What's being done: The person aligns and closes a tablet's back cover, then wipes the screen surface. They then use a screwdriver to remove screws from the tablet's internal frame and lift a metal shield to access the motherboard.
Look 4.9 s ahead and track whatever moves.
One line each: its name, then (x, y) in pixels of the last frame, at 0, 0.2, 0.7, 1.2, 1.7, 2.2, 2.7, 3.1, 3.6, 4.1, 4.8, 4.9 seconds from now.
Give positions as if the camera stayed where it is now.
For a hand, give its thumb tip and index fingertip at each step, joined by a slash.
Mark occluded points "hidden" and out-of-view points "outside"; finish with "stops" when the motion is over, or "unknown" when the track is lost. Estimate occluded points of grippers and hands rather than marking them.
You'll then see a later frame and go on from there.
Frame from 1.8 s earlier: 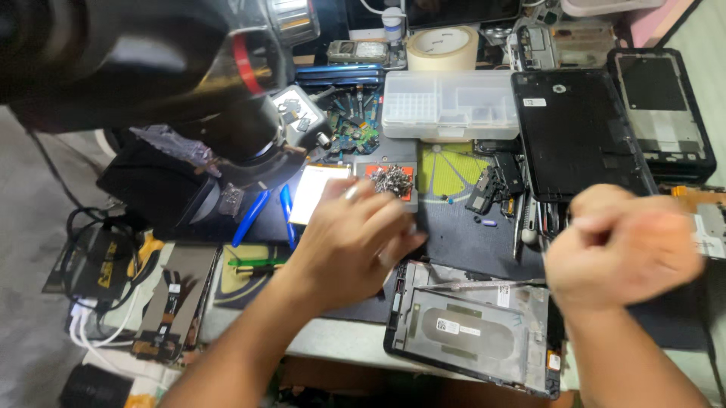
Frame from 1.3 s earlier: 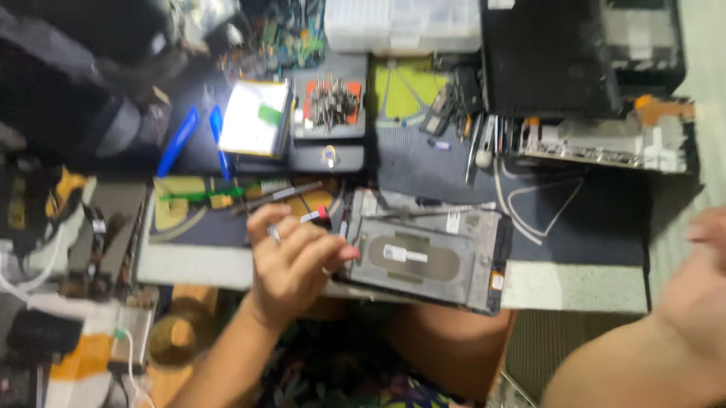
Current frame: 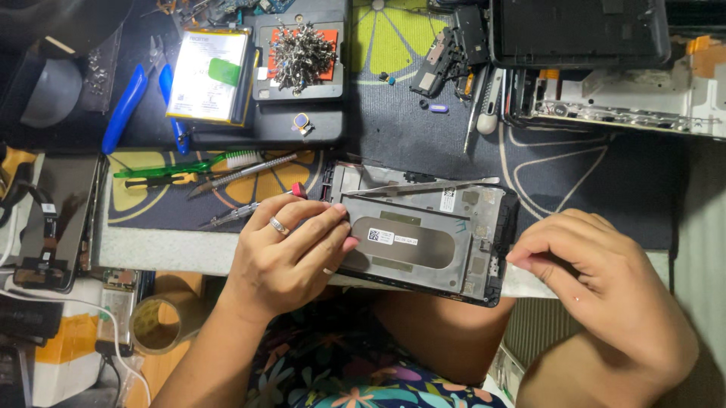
tablet screen assembly with metal inner frame: (417, 233) (418, 233) (414, 233) (413, 241) (415, 234) (401, 249) (399, 259) (419, 269) (462, 190) (461, 201) (423, 253) (424, 255)
left hand: (351, 235)/(347, 222) (352, 235)/(347, 222) (352, 234)/(345, 223) (370, 267)/(360, 245) (436, 330)/(447, 310) (413, 324)/(432, 300) (398, 328)/(411, 311) (418, 314)/(444, 302) (414, 159)/(465, 125) (413, 184)/(458, 153) (406, 320)/(420, 305) (408, 318)/(422, 304)
right hand: (526, 264)/(520, 253) (531, 274)/(501, 243) (573, 280)/(523, 267) (563, 268)/(517, 262) (554, 261)/(515, 257) (560, 259)/(519, 259) (540, 247)/(511, 238) (547, 242)/(537, 223) (542, 217)/(565, 171) (546, 214)/(564, 167) (545, 217)/(550, 182) (546, 217)/(552, 183)

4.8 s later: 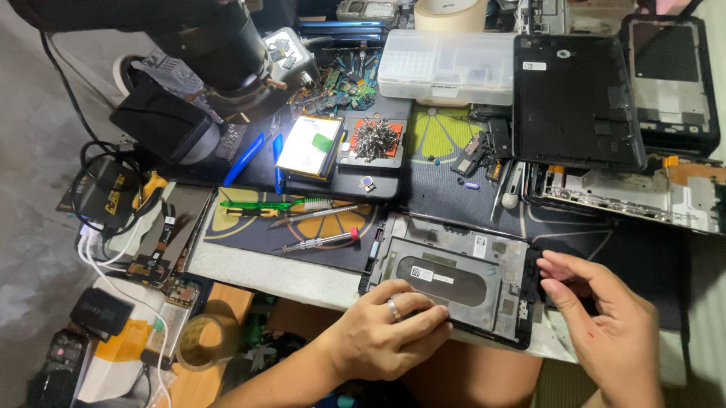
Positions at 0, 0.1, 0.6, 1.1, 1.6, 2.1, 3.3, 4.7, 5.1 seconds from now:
tablet screen assembly with metal inner frame: (451, 279) (452, 280) (453, 287) (448, 278) (448, 278) (448, 278) (448, 278) (472, 276) (452, 280)
black tablet back cover: (576, 102) (576, 102) (576, 102) (576, 102) (576, 102) (574, 93) (442, 235) (364, 178) (355, 166)
long metal tweezers: (459, 224) (459, 224) (485, 233) (405, 220) (300, 201) (270, 201) stops
left hand: (431, 343)/(444, 331) (434, 343)/(446, 330) (454, 243)/(467, 219) (396, 241)/(413, 215) (299, 247)/(313, 221) (320, 255)/(329, 235) (408, 278)/(420, 260) (322, 230)/(343, 206) (312, 223)/(338, 203)
right hand: (548, 281)/(551, 254) (549, 282)/(552, 254) (557, 279)/(548, 262) (571, 296)/(549, 297) (601, 291)/(582, 283) (521, 169)/(538, 147) (443, 348)/(452, 324) (537, 331)/(550, 306) (528, 334)/(561, 320)

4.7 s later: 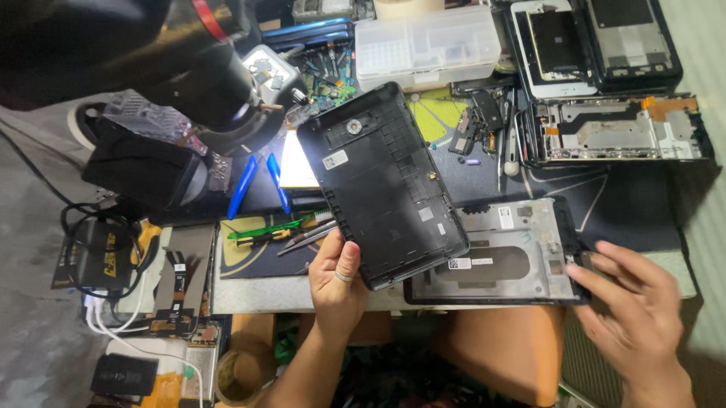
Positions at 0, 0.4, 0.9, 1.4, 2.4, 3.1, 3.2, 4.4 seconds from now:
tablet screen assembly with metal inner frame: (499, 254) (488, 265) (596, 289) (660, 231) (514, 270) (470, 237) (436, 222) (493, 252)
black tablet back cover: (383, 184) (374, 176) (367, 176) (470, 248) (523, 200) (523, 200) (523, 200) (521, 248)
left hand: (350, 244)/(363, 215) (340, 240)/(358, 213) (335, 229)/(353, 204) (415, 246)/(420, 230) (426, 341)/(407, 213) (413, 306)/(396, 211) (406, 304)/(350, 196) (430, 303)/(466, 195)
right hand: (571, 292)/(582, 268) (575, 301)/(604, 281) (611, 303)/(613, 286) (712, 282)/(714, 272) (629, 242)/(638, 239) (615, 229)/(609, 204) (597, 220)/(608, 194) (568, 256)/(571, 229)

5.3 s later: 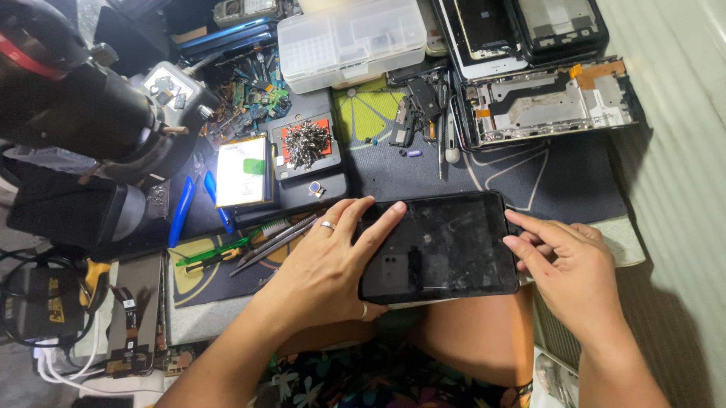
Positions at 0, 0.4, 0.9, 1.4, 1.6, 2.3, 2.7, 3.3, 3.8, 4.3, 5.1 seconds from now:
tablet screen assembly with metal inner frame: (437, 248) (437, 249) (439, 248) (440, 247) (440, 247) (439, 258) (424, 173) (382, 114) (386, 109) (386, 117) (397, 71)
black tablet back cover: (437, 250) (436, 252) (438, 249) (440, 244) (440, 245) (433, 266) (400, 191) (347, 113) (347, 112) (344, 119) (360, 74)
left hand: (378, 313)/(399, 202) (379, 313)/(399, 203) (380, 312)/(398, 201) (383, 309)/(407, 200) (385, 313)/(409, 200) (384, 325)/(402, 225) (365, 269)/(350, 192) (346, 215)/(315, 112) (264, 144)/(229, 81) (274, 140)/(273, 124) (307, 145)/(319, 135)
right hand: (509, 245)/(509, 214) (511, 245)/(514, 210) (511, 245)/(512, 212) (508, 244)/(509, 213) (508, 242)/(508, 213) (510, 242)/(515, 214) (493, 150)/(514, 105) (431, 109)/(441, 34) (446, 92)/(455, 22) (441, 103)/(452, 51) (453, 64)/(471, 19)

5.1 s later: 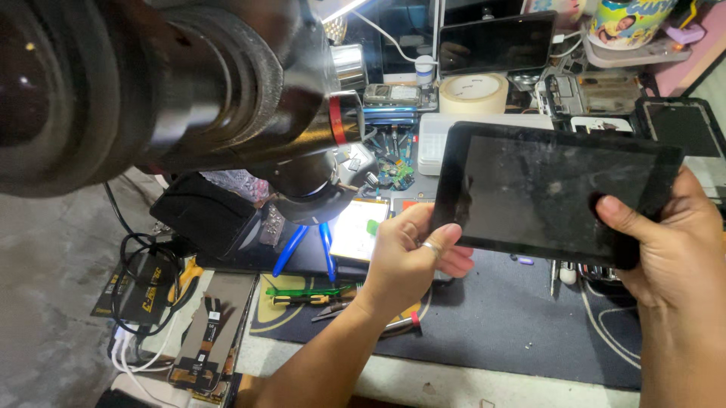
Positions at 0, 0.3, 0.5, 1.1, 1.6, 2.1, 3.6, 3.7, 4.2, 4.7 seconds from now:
tablet screen assembly with metal inner frame: (554, 195) (510, 178) (493, 176) (491, 228) (520, 196) (525, 195) (522, 160) (524, 163) (522, 166) (535, 178)
black tablet back cover: (554, 197) (510, 180) (493, 179) (491, 228) (520, 196) (525, 195) (522, 160) (524, 163) (522, 166) (534, 181)
left hand: (455, 228)/(462, 223) (456, 218)/(456, 195) (460, 219)/(445, 178) (460, 220)/(459, 188) (485, 239)/(479, 208) (487, 238)/(480, 217) (467, 217)/(460, 194) (472, 219)/(452, 180) (512, 272)/(528, 248) (473, 248)/(494, 224)
right hand: (601, 203)/(626, 175) (559, 202)/(570, 174) (558, 208)/(565, 176) (515, 233)/(503, 211) (540, 209)/(527, 198) (545, 211)/(535, 196) (537, 211)/(529, 200) (538, 211)/(530, 203) (541, 215)/(534, 200) (599, 194)/(575, 191)

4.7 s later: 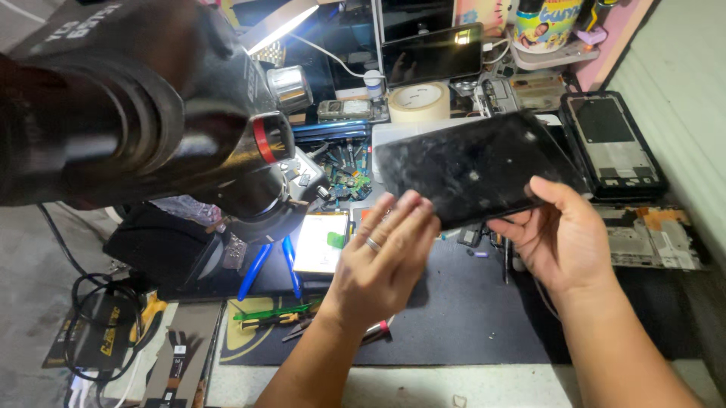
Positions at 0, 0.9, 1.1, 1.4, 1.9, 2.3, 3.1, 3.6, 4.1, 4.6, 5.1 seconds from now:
tablet screen assembly with metal inner frame: (476, 172) (457, 192) (455, 191) (455, 197) (444, 207) (449, 199) (442, 189) (449, 165) (467, 179) (475, 211) (439, 194)
black tablet back cover: (476, 175) (457, 194) (455, 194) (455, 199) (444, 209) (449, 201) (442, 191) (449, 167) (467, 181) (474, 213) (439, 196)
left hand: (423, 247)/(439, 221) (449, 245)/(460, 219) (452, 249)/(459, 225) (455, 255)/(464, 224) (457, 251)/(461, 230) (460, 261)/(469, 231) (449, 257)/(461, 237) (423, 225)/(418, 192) (425, 234)/(419, 201) (422, 229)/(428, 214) (407, 223)/(412, 205)
right hand: (539, 180)/(518, 179) (499, 224)/(504, 193) (500, 234)/(515, 193) (500, 229)/(507, 197) (485, 234)/(488, 209) (496, 235)/(492, 209) (512, 201)/(481, 185) (507, 211)/(509, 181) (523, 195)/(506, 191) (528, 186)/(508, 183) (484, 211)/(473, 202)

